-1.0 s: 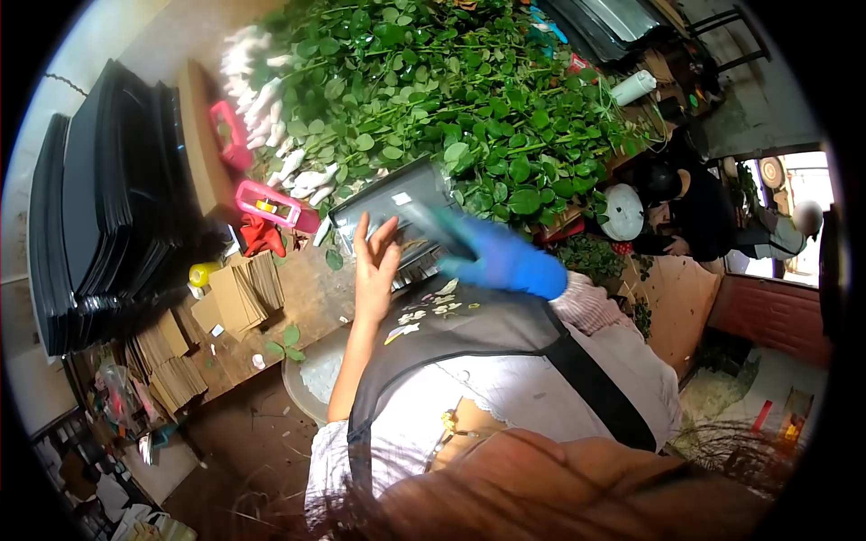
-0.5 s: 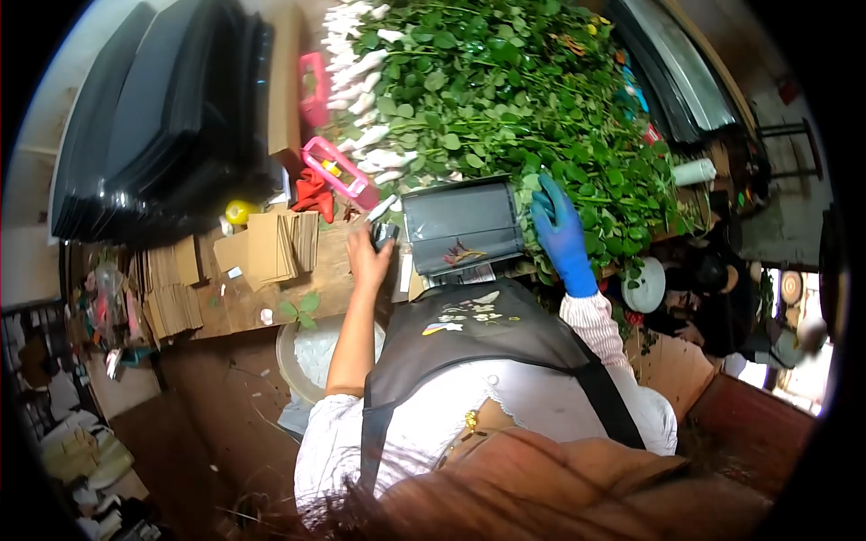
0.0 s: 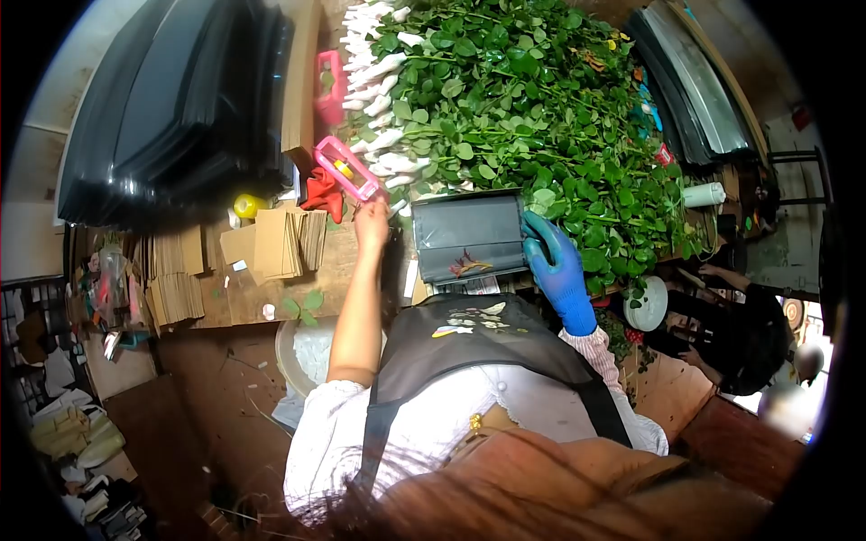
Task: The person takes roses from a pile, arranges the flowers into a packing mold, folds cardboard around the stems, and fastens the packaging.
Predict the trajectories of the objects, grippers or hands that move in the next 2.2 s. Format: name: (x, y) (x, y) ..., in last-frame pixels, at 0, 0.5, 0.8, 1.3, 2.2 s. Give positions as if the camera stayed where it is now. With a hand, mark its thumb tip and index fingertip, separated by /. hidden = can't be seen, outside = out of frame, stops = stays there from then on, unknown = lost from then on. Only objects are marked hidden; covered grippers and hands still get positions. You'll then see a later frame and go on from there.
left hand: (381, 196)/(385, 210) (447, 242)/(425, 256) (372, 207)/(361, 211) (427, 256)/(446, 259) (381, 192)/(390, 194)
right hand: (529, 244)/(529, 215) (518, 238)/(515, 207) (507, 240)/(501, 212) (430, 237)/(421, 245) (429, 248)/(422, 255)

